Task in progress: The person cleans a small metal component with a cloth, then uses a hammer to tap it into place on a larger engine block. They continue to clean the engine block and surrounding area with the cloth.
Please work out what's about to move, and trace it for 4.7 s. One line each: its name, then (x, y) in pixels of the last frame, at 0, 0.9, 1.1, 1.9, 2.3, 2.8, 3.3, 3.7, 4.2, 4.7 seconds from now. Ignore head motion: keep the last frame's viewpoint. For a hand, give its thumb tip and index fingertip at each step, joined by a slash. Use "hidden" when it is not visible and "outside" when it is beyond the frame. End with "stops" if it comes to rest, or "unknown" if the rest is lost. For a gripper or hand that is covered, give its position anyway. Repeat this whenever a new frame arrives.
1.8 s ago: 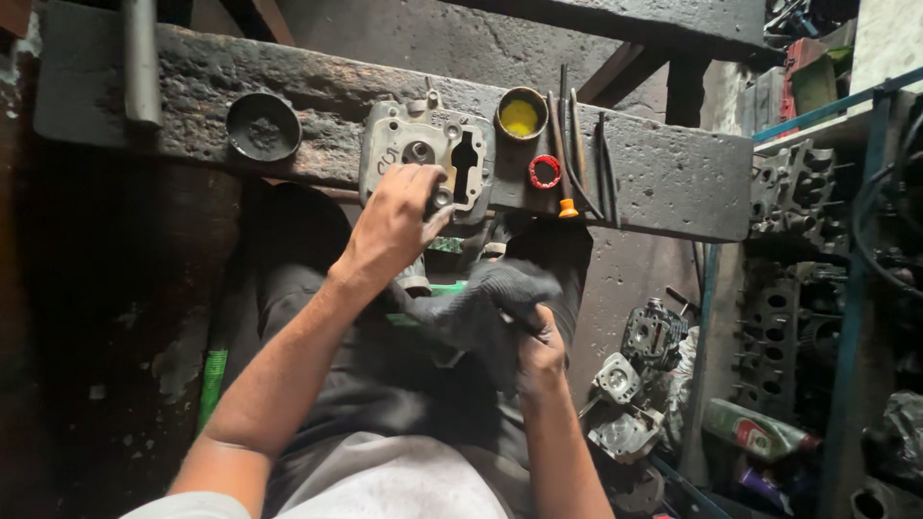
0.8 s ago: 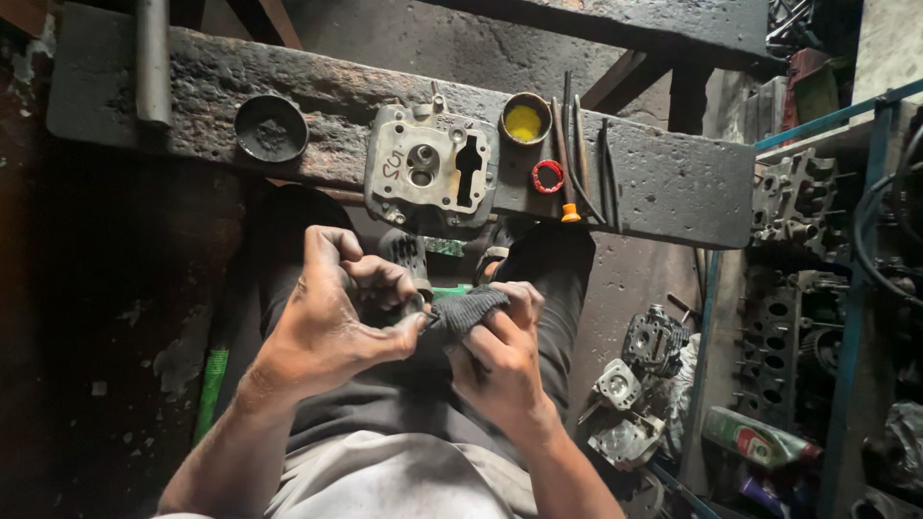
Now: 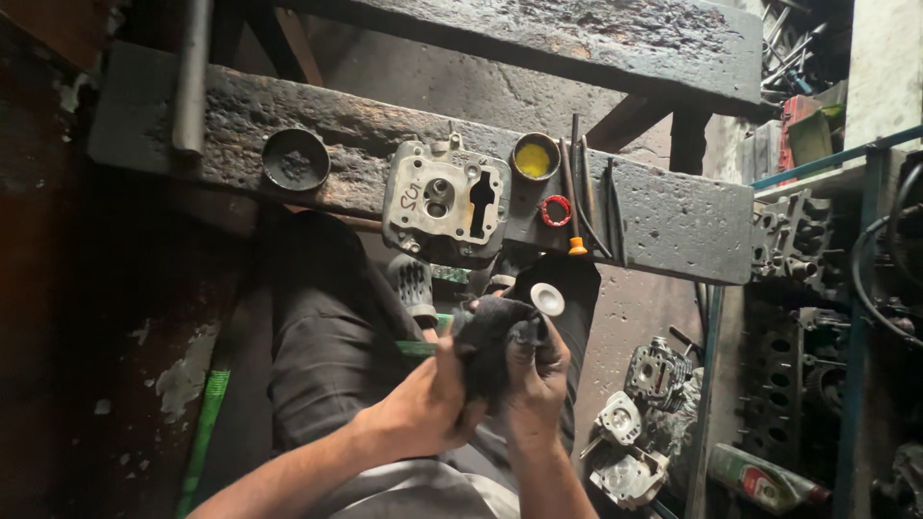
dark gray cloth: (490, 340) (437, 362) (429, 362) (441, 362) (466, 329) (471, 341) (476, 340) (691, 274) (651, 219) (651, 219)
metal engine valve: (542, 311) (421, 301) (406, 301) (412, 304) (437, 332) (457, 313) (460, 329) (367, 295) (330, 289) (317, 293)
left hand: (480, 398)/(448, 324) (425, 308)/(442, 299) (421, 311)/(417, 311) (429, 328)/(416, 321) (424, 349)/(428, 331) (421, 293)/(446, 280) (463, 331)/(439, 311) (377, 294)/(383, 274) (356, 284)/(332, 286) (335, 277)/(313, 278)
right hand: (520, 338)/(502, 313) (442, 351)/(430, 347) (436, 356)/(424, 353) (433, 362)/(423, 354) (466, 340)/(455, 316) (489, 357)/(472, 311) (466, 337)/(469, 304) (727, 257)/(747, 272) (550, 175)/(568, 156) (520, 171)/(533, 172)

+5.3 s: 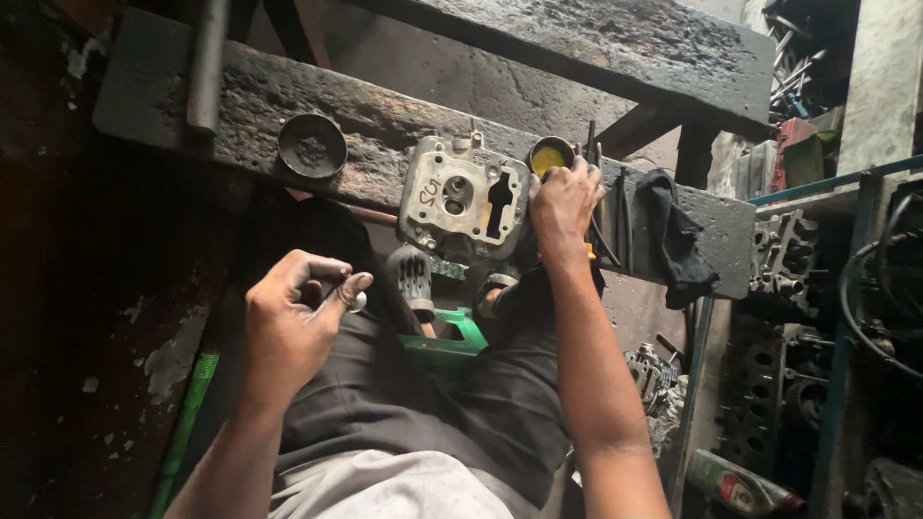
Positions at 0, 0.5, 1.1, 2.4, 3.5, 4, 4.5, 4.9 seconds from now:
metal engine valve: (350, 293) (384, 243) (493, 313) (507, 343) stops
left hand: (365, 279)/(347, 278) (373, 239)/(372, 217) (486, 314)/(496, 302) (491, 337)/(505, 334) (488, 330)/(504, 326) (487, 330)/(506, 325) (484, 324)/(504, 321) (478, 329)/(497, 324)
right hand: (530, 178)/(549, 178) (550, 332)/(525, 241) (464, 412)/(539, 305) (489, 382)/(548, 327) (483, 360)/(547, 338) (489, 368)/(556, 355) (492, 362)/(546, 354) (481, 353)/(546, 345)

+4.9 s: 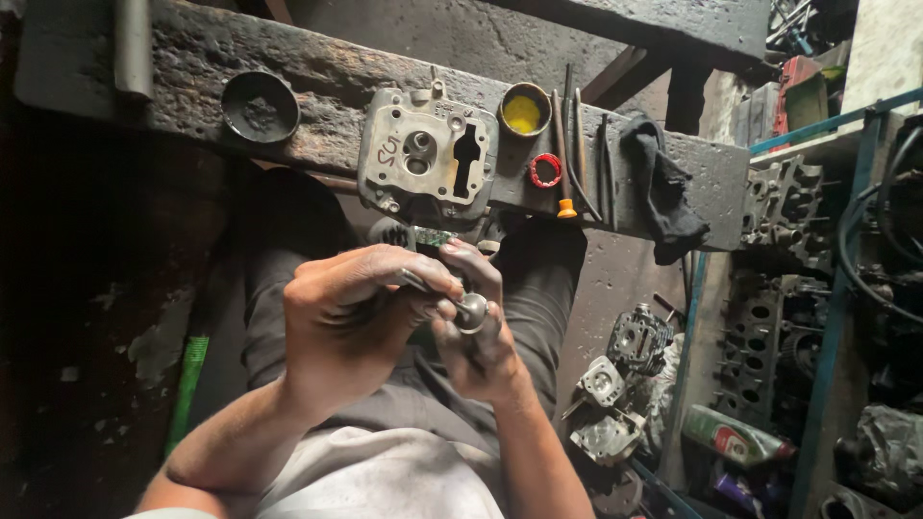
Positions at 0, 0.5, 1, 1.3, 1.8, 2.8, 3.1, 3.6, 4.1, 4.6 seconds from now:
metal engine valve: (450, 297) (453, 295) (449, 285) (451, 288) (449, 284) (300, 233) (292, 231) (320, 245) (332, 253) (333, 251)
left hand: (425, 286)/(441, 279) (445, 290)/(443, 271) (448, 284)/(441, 264) (451, 284)/(442, 271) (453, 277)/(438, 262) (309, 221)/(284, 232) (297, 216)/(276, 226) (326, 232)/(305, 242) (336, 240)/(317, 247) (339, 241)/(320, 246)
right hand: (442, 314)/(496, 299) (446, 313)/(498, 290) (451, 312)/(491, 304) (449, 308)/(491, 300) (447, 308)/(498, 285) (416, 262)/(448, 191) (429, 263)/(445, 190) (547, 237)/(554, 180) (560, 220)/(548, 174) (558, 221)/(549, 174)

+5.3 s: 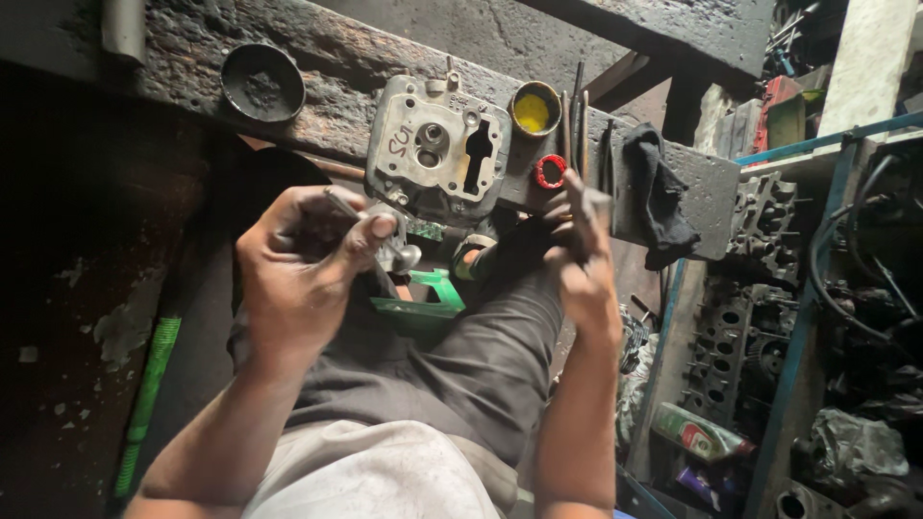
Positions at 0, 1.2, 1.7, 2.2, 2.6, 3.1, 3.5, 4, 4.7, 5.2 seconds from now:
metal engine valve: (375, 234) (459, 253) (458, 250) (434, 242) (425, 236) (413, 234) (402, 233) (407, 234) (482, 234) (599, 189)
left hand: (379, 223)/(363, 217) (456, 252)/(450, 235) (442, 252)/(459, 238) (429, 238)/(420, 221) (421, 231)/(410, 217) (408, 228)/(400, 214) (396, 230)/(389, 219) (414, 236)/(389, 223) (440, 271)/(433, 254) (418, 208)/(427, 196)
right hand: (554, 266)/(568, 178) (509, 361)/(491, 247) (510, 355)/(496, 249) (655, 194)/(692, 157) (652, 181)/(657, 187) (647, 184)/(658, 188) (651, 184)/(665, 185) (570, 214)/(569, 182) (501, 242)/(531, 213) (601, 193)/(620, 191)

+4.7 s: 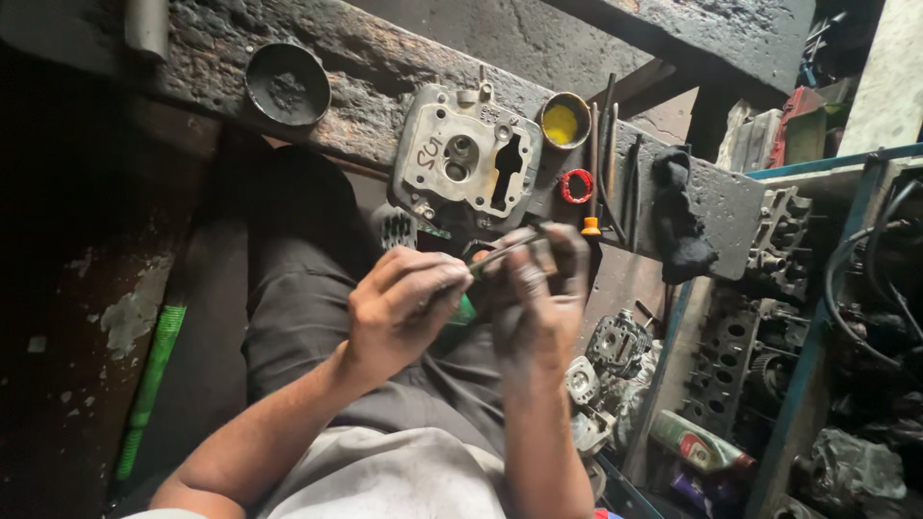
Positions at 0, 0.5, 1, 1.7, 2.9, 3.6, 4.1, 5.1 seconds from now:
dark gray cloth: (681, 216) (681, 216) (681, 216) (681, 216) (681, 216) (681, 216) (681, 216) (652, 217)
metal engine valve: (505, 249) (616, 199) (598, 188) (467, 186) (444, 180) (443, 162) (443, 170) (457, 172)
left hand: (460, 285)/(455, 270) (433, 213)/(441, 198) (430, 220)/(436, 197) (424, 225)/(432, 194) (422, 218)/(417, 187) (416, 210)/(417, 188) (417, 202)/(420, 192) (389, 213)/(331, 172)
right hand: (522, 258)/(554, 229) (619, 206)/(639, 205) (598, 196)/(617, 195) (472, 210)/(480, 196) (440, 236)/(450, 181) (439, 206)/(456, 161) (427, 206)/(442, 168) (670, 245)/(675, 234)

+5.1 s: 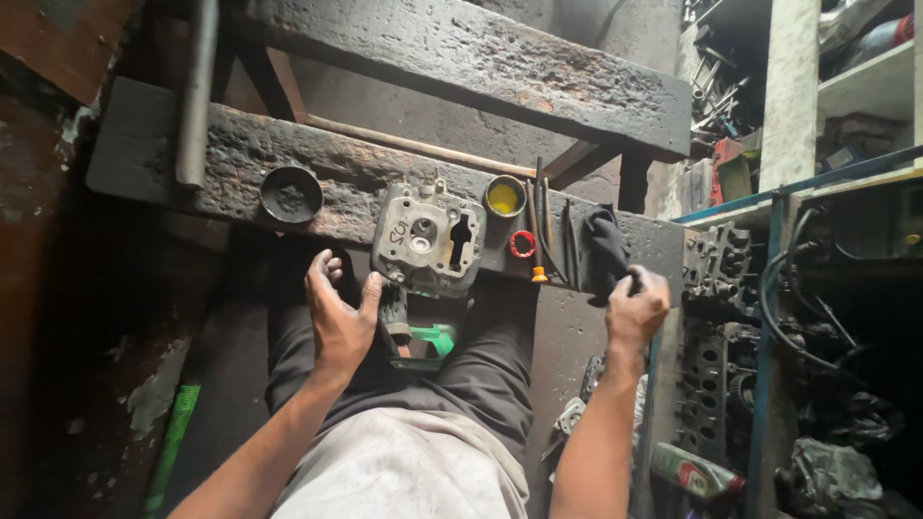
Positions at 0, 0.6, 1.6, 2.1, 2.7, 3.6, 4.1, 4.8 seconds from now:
dark gray cloth: (609, 254) (433, 352) (437, 284) (424, 330) (440, 318) (440, 303) (411, 328) (445, 266)
left hand: (378, 278)/(327, 250) (438, 372)/(443, 312) (386, 333)/(385, 313) (423, 349)/(432, 287) (420, 319)/(411, 313) (413, 315)/(413, 305) (422, 290)/(414, 259) (413, 290)/(372, 230)
right hand: (630, 277)/(633, 266) (474, 333)/(481, 310) (466, 292)/(481, 251) (433, 345)/(439, 293) (460, 318)/(457, 305) (475, 307)/(472, 307) (417, 345)/(408, 332) (454, 278)/(449, 251)

